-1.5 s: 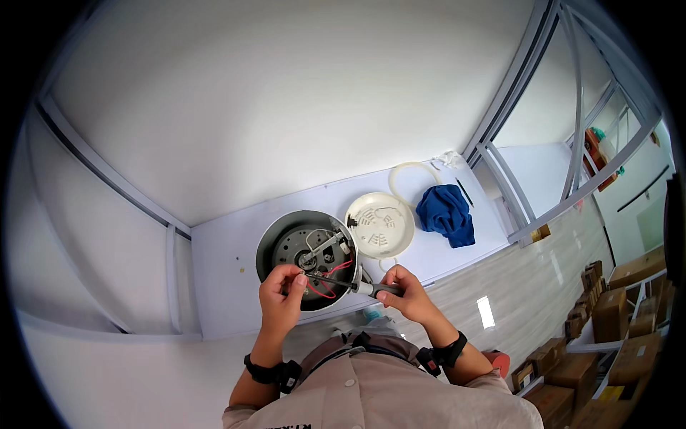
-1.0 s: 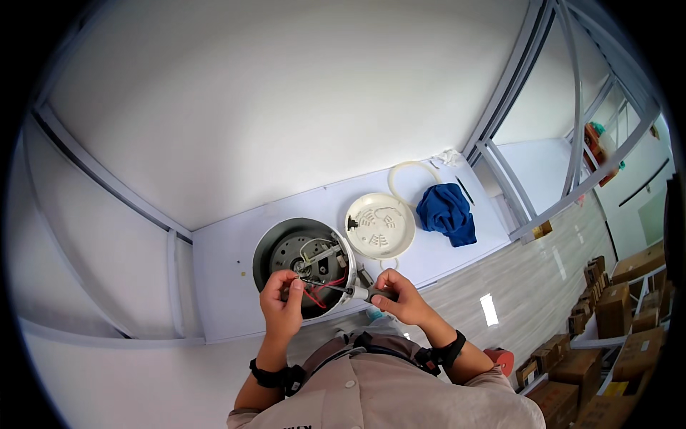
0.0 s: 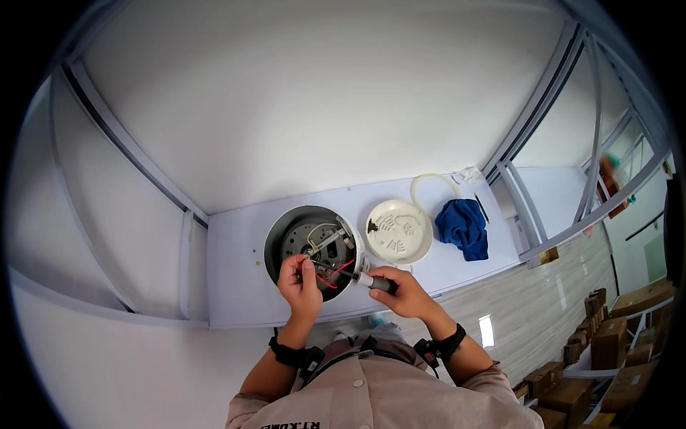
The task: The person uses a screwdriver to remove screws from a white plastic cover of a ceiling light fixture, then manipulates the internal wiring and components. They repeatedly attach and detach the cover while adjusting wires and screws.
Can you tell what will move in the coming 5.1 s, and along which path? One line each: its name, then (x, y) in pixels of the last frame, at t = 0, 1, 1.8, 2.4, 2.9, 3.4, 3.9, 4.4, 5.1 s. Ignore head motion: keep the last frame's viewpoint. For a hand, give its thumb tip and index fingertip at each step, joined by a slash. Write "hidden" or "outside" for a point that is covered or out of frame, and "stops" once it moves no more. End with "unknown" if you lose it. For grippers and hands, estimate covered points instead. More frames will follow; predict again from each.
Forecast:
gray-handled screwdriver: (366, 280) (365, 291) (339, 300) (387, 268) (434, 243) (447, 231) (449, 198) (413, 223) (449, 216)
round white plastic cover: (399, 232) (399, 232) (399, 232) (399, 232) (398, 231) (406, 219) (412, 204) (390, 203) (405, 193)
left hand: (306, 261)/(306, 258) (306, 268)/(307, 266) (285, 264)/(291, 267) (297, 271)/(301, 273) (306, 281)/(304, 282) stops
right hand: (371, 294)/(369, 276) (374, 312)/(373, 287) (363, 324)/(345, 300) (386, 293)/(392, 264) (422, 250)/(432, 246) (434, 239)/(441, 227) (444, 210)/(451, 198) (419, 221)/(415, 214) (443, 210)/(448, 205)

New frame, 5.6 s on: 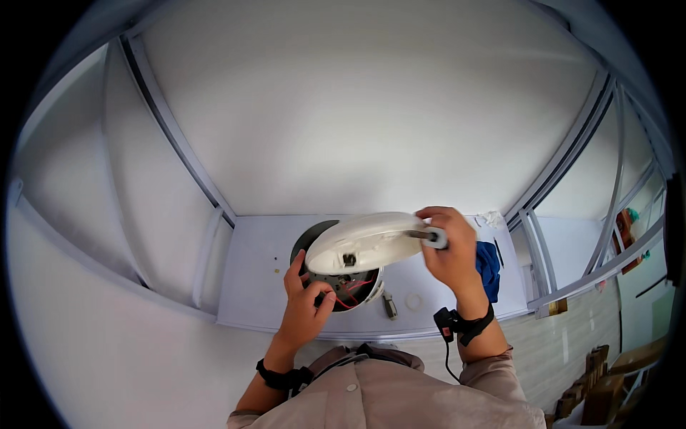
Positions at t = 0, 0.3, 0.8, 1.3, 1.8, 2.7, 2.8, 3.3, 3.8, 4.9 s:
gray-handled screwdriver: (434, 237) (375, 225) (348, 238) (328, 298) (367, 292) (371, 280) (372, 279) (370, 283) (370, 283) (384, 284)
round white plastic cover: (367, 242) (324, 255) (307, 261) (292, 245) (307, 253) (328, 263) (331, 263) (328, 253) (313, 254) (335, 260)
left hand: (332, 295)/(329, 293) (319, 294)/(317, 292) (306, 288)/(308, 288) (302, 285)/(305, 284) (310, 293)/(312, 291) (318, 298)/(315, 293) (318, 296)/(315, 291) (317, 284)/(311, 281) (317, 285)/(295, 280) (325, 290)/(305, 276)
right hand: (425, 234)/(427, 224) (368, 235)/(365, 218) (345, 246)/(344, 227) (335, 304)/(326, 289) (364, 304)/(360, 280) (379, 291)/(366, 274) (379, 289)/(365, 271) (373, 294)/(363, 274) (376, 292)/(366, 277) (386, 293)/(386, 276)

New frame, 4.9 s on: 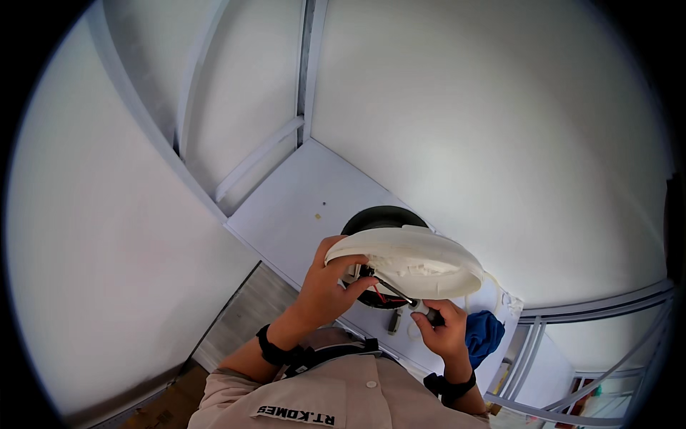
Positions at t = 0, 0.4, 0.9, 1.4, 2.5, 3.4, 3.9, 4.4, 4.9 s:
gray-handled screwdriver: (418, 307) (416, 314) (418, 318) (413, 323) (405, 316) (398, 309) (407, 298) (410, 283) (403, 282)
round white plastic cover: (404, 263) (409, 271) (411, 267) (408, 267) (399, 249) (393, 247) (380, 224) (382, 223) (373, 219)
red wire: (381, 296) (381, 298) (380, 299) (377, 299) (380, 296) (380, 295) (393, 291) (385, 292) (375, 293)
left hand: (371, 281)/(366, 257) (375, 283)/(368, 259) (371, 286)/(367, 264) (369, 287)/(364, 263) (368, 282)/(358, 259) (363, 271)/(354, 250) (357, 262)/(346, 241) (359, 263)/(353, 248) (357, 270)/(355, 251)
right hand: (413, 315)/(425, 301) (414, 323)/(418, 310) (418, 323)/(414, 319) (417, 324)/(410, 334) (408, 321)/(404, 307) (406, 305)/(391, 298) (409, 298)/(395, 292) (397, 293)/(401, 272) (388, 288)/(400, 271)

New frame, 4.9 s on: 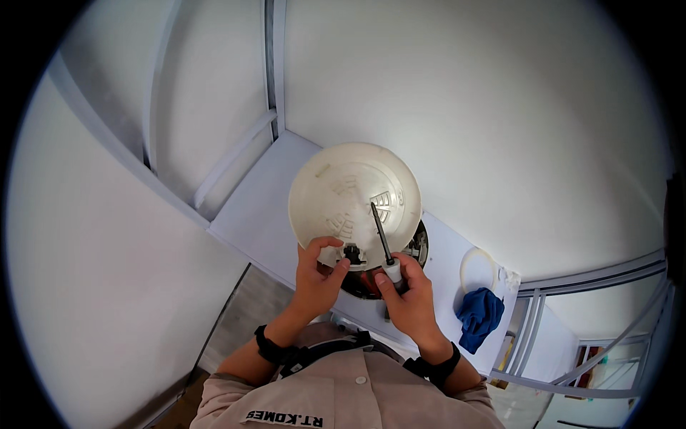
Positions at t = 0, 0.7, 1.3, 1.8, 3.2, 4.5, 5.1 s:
gray-handled screwdriver: (392, 269) (396, 274) (392, 273) (389, 277) (385, 283) (384, 285) (388, 287)
round white plastic cover: (355, 206) (351, 206) (359, 211) (348, 234) (354, 245) (362, 239) (356, 227)
red wire: (364, 283) (375, 265) (370, 270) (369, 271) (370, 271) hidden hidden
left hand: (344, 261)/(339, 242) (344, 262)/(315, 244) (346, 266)/(332, 230) (342, 263)/(338, 234) (350, 260)/(347, 234) (362, 249)/(368, 246) (364, 249)/(366, 243)
right hand: (377, 277)/(388, 257) (377, 273)/(388, 264) (372, 275)/(376, 269) (371, 278)/(373, 270) (373, 276)/(378, 264) (373, 282)/(385, 258) (377, 285)/(393, 257)

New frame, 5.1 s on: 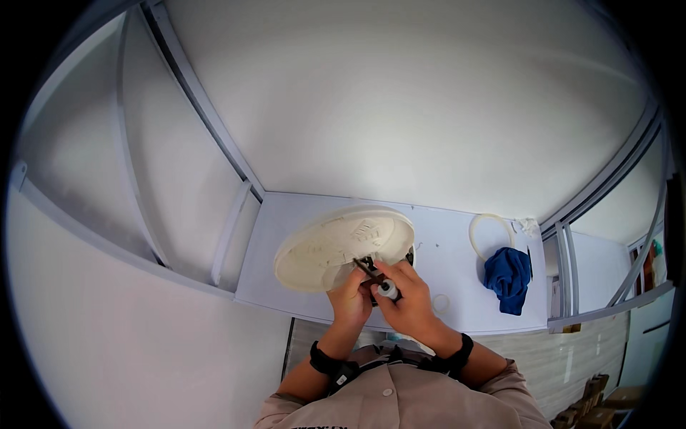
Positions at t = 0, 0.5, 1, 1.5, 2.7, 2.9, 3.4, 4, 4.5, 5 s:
gray-handled screwdriver: (387, 289) (445, 293) (439, 280) (438, 281) (436, 291) (437, 281) (442, 286) (437, 281) stops
round white plastic cover: (344, 249) (355, 253) (353, 257) (356, 257) (353, 265) (352, 260) (362, 264) (361, 256) (359, 249) (362, 256)
left hand: (358, 264)/(359, 258) (364, 270)/(345, 250) (363, 274)/(345, 253) (368, 274)/(349, 252) (361, 281)/(350, 256) (360, 280)/(349, 257) (350, 277)/(346, 260) (353, 277)/(346, 257) (353, 272)/(347, 253) (351, 277)/(344, 259)
right hand: (378, 291)/(378, 261) (446, 304)/(448, 281) (445, 291)/(444, 275) (445, 292)/(442, 276) (467, 302)/(470, 279) (466, 292)/(474, 268) (474, 287)/(477, 276) (470, 290)/(479, 267) (465, 294)/(477, 271) (469, 286)/(469, 267)

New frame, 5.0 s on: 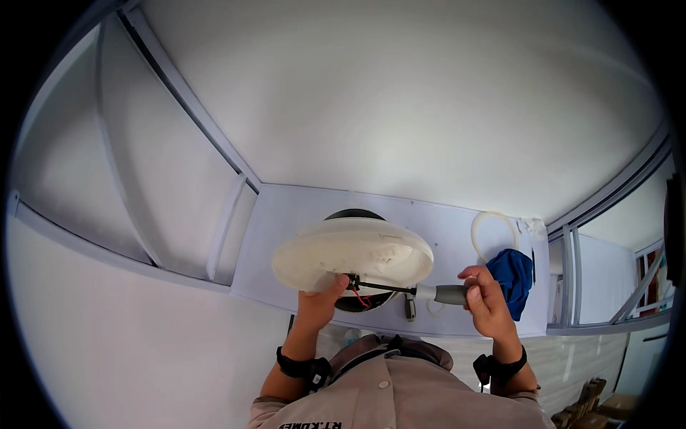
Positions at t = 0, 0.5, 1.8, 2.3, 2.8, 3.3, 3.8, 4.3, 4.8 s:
gray-handled screwdriver: (426, 292) (426, 288) (422, 285) (421, 282) (421, 278) (404, 286) (394, 291) (399, 296) (391, 307)
round white plastic cover: (353, 256) (352, 258) (350, 255) (349, 248) (352, 237) (336, 239) (332, 229) (342, 227) (360, 229)
left hand: (341, 278)/(335, 259) (340, 278)/(334, 258) (340, 279)/(332, 259) (337, 275)/(331, 257) (337, 268)/(333, 251) (332, 261)/(317, 239) (332, 257)/(313, 235) (356, 271)/(330, 239) (364, 271)/(342, 241)
right hand: (461, 297)/(464, 276) (462, 290)/(465, 273) (459, 290)/(459, 267) (458, 283)/(460, 261) (455, 280)/(459, 265) (436, 293)/(431, 284) (420, 313)/(422, 299) (419, 309)/(418, 291) (414, 308)/(403, 307)

